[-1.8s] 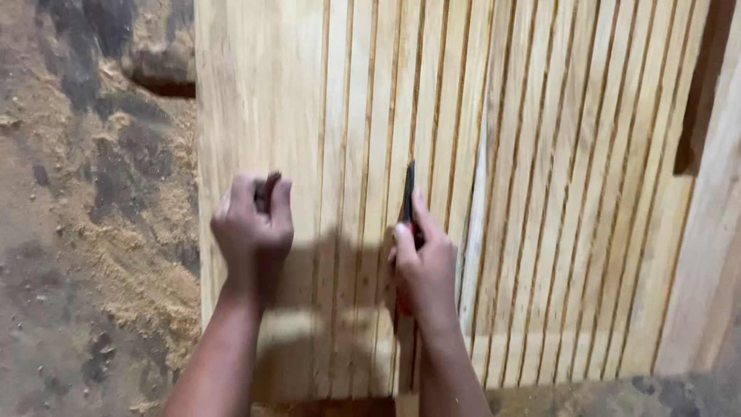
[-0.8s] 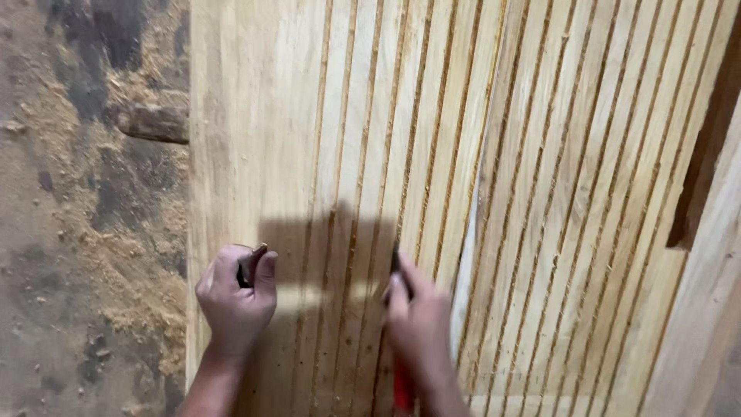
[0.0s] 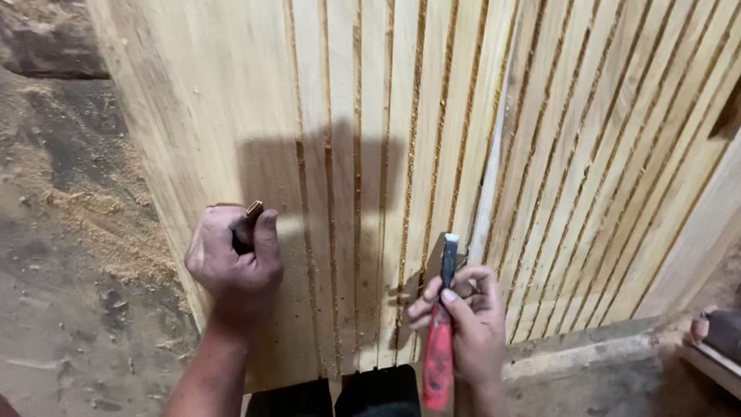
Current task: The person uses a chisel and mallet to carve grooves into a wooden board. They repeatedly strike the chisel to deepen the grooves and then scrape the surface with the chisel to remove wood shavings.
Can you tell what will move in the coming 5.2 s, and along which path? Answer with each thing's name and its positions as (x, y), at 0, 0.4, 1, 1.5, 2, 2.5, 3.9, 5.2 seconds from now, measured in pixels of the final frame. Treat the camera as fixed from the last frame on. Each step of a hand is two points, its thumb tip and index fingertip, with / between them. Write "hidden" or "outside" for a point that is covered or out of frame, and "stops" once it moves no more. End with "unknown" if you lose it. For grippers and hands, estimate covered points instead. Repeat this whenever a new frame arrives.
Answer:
red-handled chisel: (441, 321) (483, 339) (409, 382) (398, 375) (403, 329) (408, 323) (415, 260) (461, 385)
folded reddish-brown sandpaper: (245, 225) (244, 219) (235, 205) (252, 207) (245, 198) (250, 205) (241, 196) (375, 143)
left hand: (267, 212)/(249, 228) (268, 204)/(247, 221) (250, 202)/(236, 220) (260, 198)/(250, 215) (260, 189)/(244, 211) (264, 188)/(248, 210) (258, 183)/(241, 212) (398, 134)/(368, 144)
right hand: (448, 295)/(457, 278) (497, 324)/(489, 298) (405, 380)/(409, 346) (401, 353)/(407, 321) (404, 318)/(406, 285) (406, 311)/(410, 278) (416, 260)/(414, 224) (473, 376)/(461, 346)

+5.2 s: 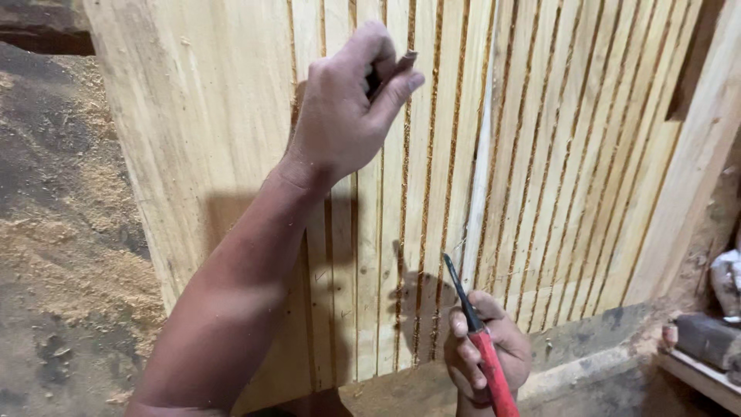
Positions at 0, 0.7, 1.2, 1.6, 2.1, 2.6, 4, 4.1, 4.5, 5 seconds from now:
red-handled chisel: (480, 338) (492, 278) (599, 44) outside outside outside outside outside outside outside
folded reddish-brown sandpaper: (391, 74) (373, 51) (366, 46) (358, 37) (353, 34) (356, 32) (359, 38) (358, 40) (360, 30) (361, 29)
left hand: (414, 63)/(385, 76) (394, 42)/(365, 58) (388, 33)/(359, 52) (382, 26)/(351, 43) (377, 23)/(349, 37) (377, 22)/(350, 37) (380, 26)/(353, 44) (380, 27)/(354, 46) (384, 21)/(351, 36) (383, 15)/(355, 31)
right hand: (490, 329)/(476, 297) (494, 283)/(470, 274) (608, 47)/(569, 34) outside outside outside outside outside outside outside

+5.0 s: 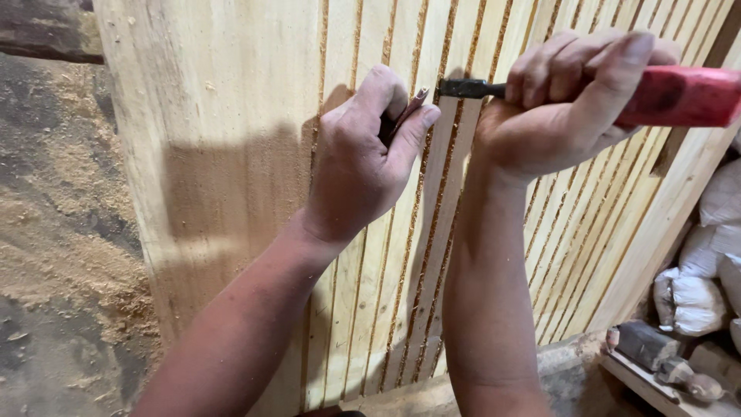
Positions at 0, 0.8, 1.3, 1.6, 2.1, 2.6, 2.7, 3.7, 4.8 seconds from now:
right hand: (635, 56)/(594, 77) (631, 71)/(589, 86) (602, 51)/(583, 67) (603, 41)/(593, 54) (650, 57)/(598, 74) (651, 68)/(611, 86) (640, 66)/(605, 83) (650, 63)/(611, 74) (613, 58)/(601, 68)

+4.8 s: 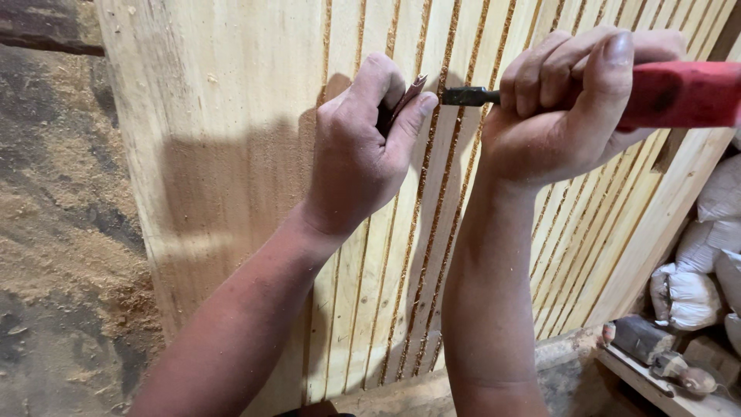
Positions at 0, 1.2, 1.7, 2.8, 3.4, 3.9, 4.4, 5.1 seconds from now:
red-handled chisel: (581, 96) (601, 118) (574, 98) (586, 94) (594, 105) (577, 84) (592, 81) (591, 79)
right hand: (619, 53)/(606, 64) (647, 81)/(620, 95) (609, 53)/(600, 65) (619, 57)/(603, 72) (636, 68)/(622, 81) (594, 36)/(592, 47) (673, 42)/(635, 60) (616, 31)/(608, 46)

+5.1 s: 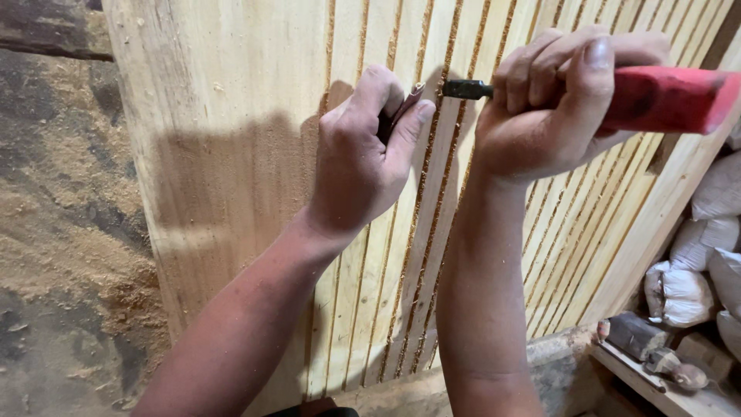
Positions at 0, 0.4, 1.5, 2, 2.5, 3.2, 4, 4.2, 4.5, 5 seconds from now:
red-handled chisel: (577, 95) (578, 64) (551, 47) (540, 47) (536, 47) (537, 74) (540, 36) (535, 51) (539, 80) (536, 99)
right hand: (598, 53)/(591, 66) (620, 47)/(563, 51) (651, 80)/(530, 61) (631, 79)/(533, 59) (611, 70)/(514, 68) (619, 113)/(516, 80) (650, 51)/(535, 60) (632, 73)/(521, 74) (624, 103)/(508, 88) (611, 134)/(509, 100)

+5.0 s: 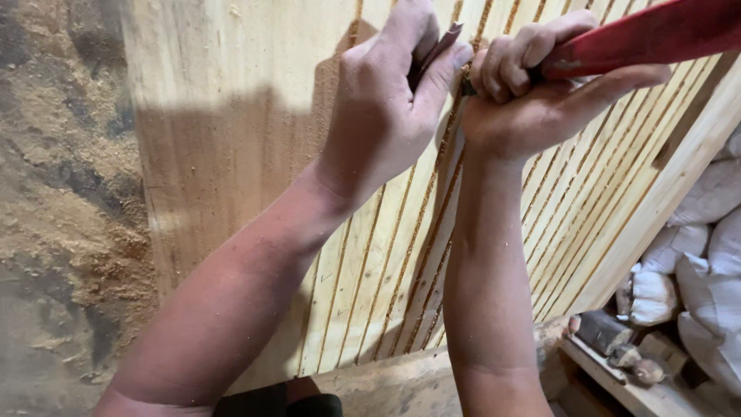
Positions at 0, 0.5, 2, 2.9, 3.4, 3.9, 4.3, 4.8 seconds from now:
red-handled chisel: (579, 56) (567, 77) (558, 50) (579, 50) (562, 112) (555, 129) (553, 138) (547, 146)
left hand: (462, 37)/(433, 45) (457, 41)/(431, 48) (470, 38)/(454, 36) (474, 41)/(457, 43) (471, 46)/(455, 53) (471, 44)/(456, 25) (477, 48)/(470, 45) (471, 55)/(465, 53)
right hand: (659, 96)/(548, 56) (641, 112)/(538, 74) (646, 69)/(524, 77) (670, 72)/(551, 52) (630, 165)/(519, 128) (619, 163)/(517, 131) (610, 179)/(508, 154) (611, 191)/(508, 149)

